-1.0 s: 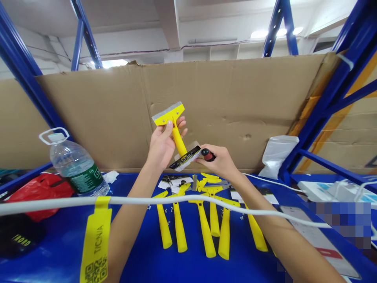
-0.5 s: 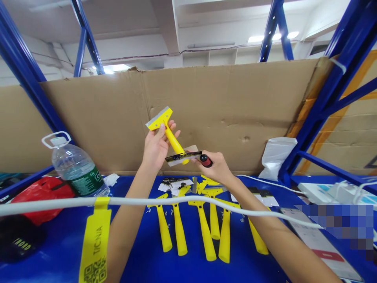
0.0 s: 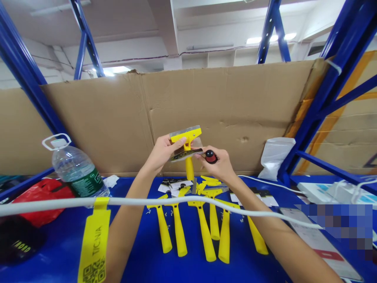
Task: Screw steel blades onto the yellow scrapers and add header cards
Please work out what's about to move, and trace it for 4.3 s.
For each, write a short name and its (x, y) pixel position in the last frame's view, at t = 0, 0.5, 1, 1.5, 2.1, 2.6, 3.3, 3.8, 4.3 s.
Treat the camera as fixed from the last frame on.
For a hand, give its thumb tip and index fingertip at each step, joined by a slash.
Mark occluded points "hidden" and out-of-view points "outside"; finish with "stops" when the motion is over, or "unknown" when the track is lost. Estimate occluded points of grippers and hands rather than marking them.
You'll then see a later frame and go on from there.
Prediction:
yellow scraper with fitted blade: (188, 153) (198, 163) (204, 160) (204, 164) (214, 155) (213, 162) (261, 197) (286, 227) (277, 233)
black and white header card: (187, 153) (188, 149) (197, 139) (196, 137) (202, 135) (195, 134) (238, 161) (255, 192) (242, 192)
red and black screwdriver: (211, 157) (216, 151) (221, 147) (213, 174) (213, 149) (215, 155) (253, 174) (272, 201) (254, 201)
left hand: (190, 139)/(190, 138) (191, 146)/(189, 151) (194, 146)/(187, 133) (191, 139)/(189, 138) (189, 134)/(198, 134) (187, 135)/(187, 136) (236, 200)/(236, 202) (250, 243)/(253, 225) unknown
right hand: (195, 156)/(198, 158) (198, 148)/(202, 150) (207, 139)/(211, 143) (199, 149)/(195, 159) (195, 149)/(202, 148) (197, 154)/(194, 143) (243, 177)/(236, 163) (264, 201)/(258, 190) (248, 203)/(242, 193)

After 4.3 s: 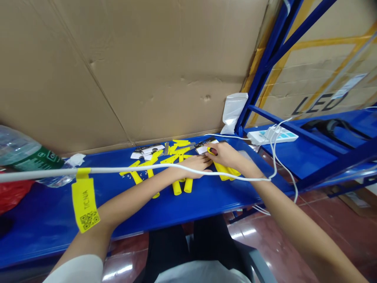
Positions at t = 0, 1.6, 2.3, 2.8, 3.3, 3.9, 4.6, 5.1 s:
yellow scraper with fitted blade: (219, 164) (203, 164) stops
red and black screwdriver: (213, 151) (183, 155) (199, 171) (186, 213) (204, 206) (217, 199) (209, 197) (204, 195)
crumpled white tissue: (75, 160) (75, 160) (69, 159) (141, 204) (169, 196) (183, 208) (176, 194) (173, 199)
right hand: (208, 153)/(205, 147) (179, 157)/(184, 155) (193, 170)/(191, 169) (174, 209)/(169, 198) (184, 209)/(181, 197) (191, 212)/(202, 219) unknown

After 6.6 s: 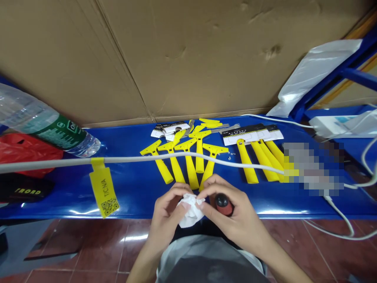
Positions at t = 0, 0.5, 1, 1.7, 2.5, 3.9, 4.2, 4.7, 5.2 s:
red and black screwdriver: (223, 204) (241, 197) (255, 177) (231, 158) (236, 169) (247, 140) (245, 142) (238, 148) (239, 146)
crumpled white tissue: (191, 210) (129, 137) (81, 125) stops
yellow scraper body: (160, 164) (160, 164) (160, 164) (153, 169) (151, 158) (235, 124) (233, 127) (224, 140) (229, 142)
steel scraper blade: hidden hidden hidden hidden hidden hidden (224, 92) (212, 94) (219, 101)
left hand: (190, 201)/(192, 200) (130, 136)/(129, 135) (140, 134)/(142, 135) (157, 151)/(154, 148) (135, 127)/(135, 132) (238, 129)/(231, 126) (223, 106)/(217, 103) (218, 92)/(212, 97) (225, 99)/(215, 107)
right hand: (196, 203)/(197, 204) (208, 194)/(210, 197) (224, 174)/(228, 181) (206, 135)/(212, 143) (206, 147)/(200, 154) (227, 134)/(215, 133) (229, 132)/(213, 136) (221, 144)/(210, 145) (224, 141)/(213, 148)

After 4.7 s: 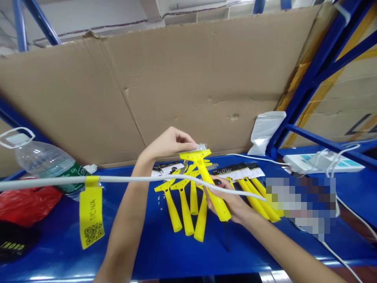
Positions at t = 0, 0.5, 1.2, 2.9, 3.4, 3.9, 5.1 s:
red and black screwdriver: (220, 189) (219, 187) (222, 182) (226, 183) (225, 189) (226, 198) (225, 200)
yellow scraper body: (209, 182) (211, 185) (226, 205) (241, 196) (239, 198) (236, 201) (235, 200)
steel scraper blade: (196, 148) (202, 152) (207, 169) (226, 159) (223, 160) (220, 162) (225, 164)
yellow clamp plate: hidden hidden hidden (197, 172) (205, 133) (187, 116) (220, 163)
left hand: (199, 147)/(197, 149) (206, 151)/(201, 155) (215, 169)/(206, 171) (203, 167)/(206, 167) (204, 136)/(201, 132) (191, 119)/(176, 114) (221, 162)/(221, 165)
right hand: (205, 186)/(199, 186) (206, 184)/(201, 189) (204, 174)/(207, 186) (225, 159)/(225, 180) (222, 161)/(223, 180) (218, 162)/(219, 181) (218, 165)/(219, 181)

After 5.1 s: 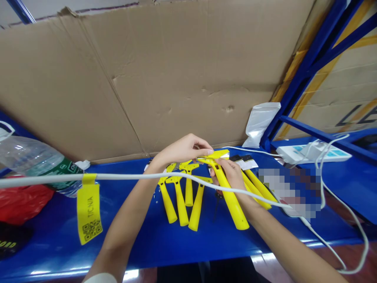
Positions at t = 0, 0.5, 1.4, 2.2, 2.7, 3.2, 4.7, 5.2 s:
red and black screwdriver: (219, 191) (221, 199) (215, 180) (216, 182) (216, 183) hidden hidden hidden
yellow scraper body: (227, 190) (224, 189) (217, 193) (214, 189) (217, 194) stops
steel scraper blade: (219, 156) (215, 156) (212, 159) stops
yellow clamp plate: (214, 155) (207, 156) (207, 158) (205, 159) (200, 163) stops
left hand: (215, 154)/(215, 157) (208, 158)/(212, 158) (207, 164)/(213, 157) (206, 163)/(209, 164) (207, 156)/(204, 162) (210, 161)/(205, 162) stops
right hand: (212, 157)/(212, 173) (207, 156)/(209, 170) (201, 161)/(202, 167) (204, 158)/(204, 168) (201, 163)/(203, 170) (199, 166)/(203, 174) stops

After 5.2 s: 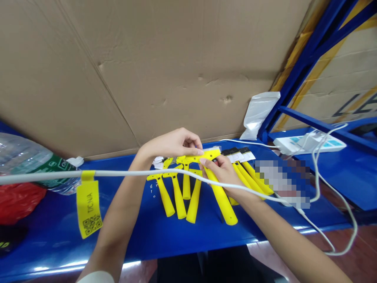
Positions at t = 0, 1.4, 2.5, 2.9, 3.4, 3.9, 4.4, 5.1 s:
red and black screwdriver: hidden hidden (223, 253) (228, 250) (231, 251) (227, 247) (218, 240) (220, 240)
yellow scraper body: (216, 188) (209, 190) (208, 211) (208, 208) (209, 210) (210, 206) (204, 200) (203, 203)
steel scraper blade: (209, 149) (195, 153) (192, 171) (192, 169) (193, 167) (195, 165) (194, 163) (192, 165)
yellow clamp plate: (199, 156) (192, 159) (188, 178) (188, 176) (187, 178) (190, 172) (193, 167) (191, 170)
left hand: (204, 155)/(201, 156) (137, 191)/(137, 184) (181, 175)/(176, 174) (200, 174)/(195, 174) (199, 178)/(194, 176) (173, 159)/(171, 156) (135, 187)/(133, 183) (139, 180)/(134, 181)
right hand: (197, 160)/(202, 167) (188, 159)/(194, 170) (183, 181)/(187, 186) (184, 182)/(188, 186) (184, 183)/(188, 190) (187, 175)/(190, 183) (187, 171)/(191, 179) (184, 174)/(190, 182)

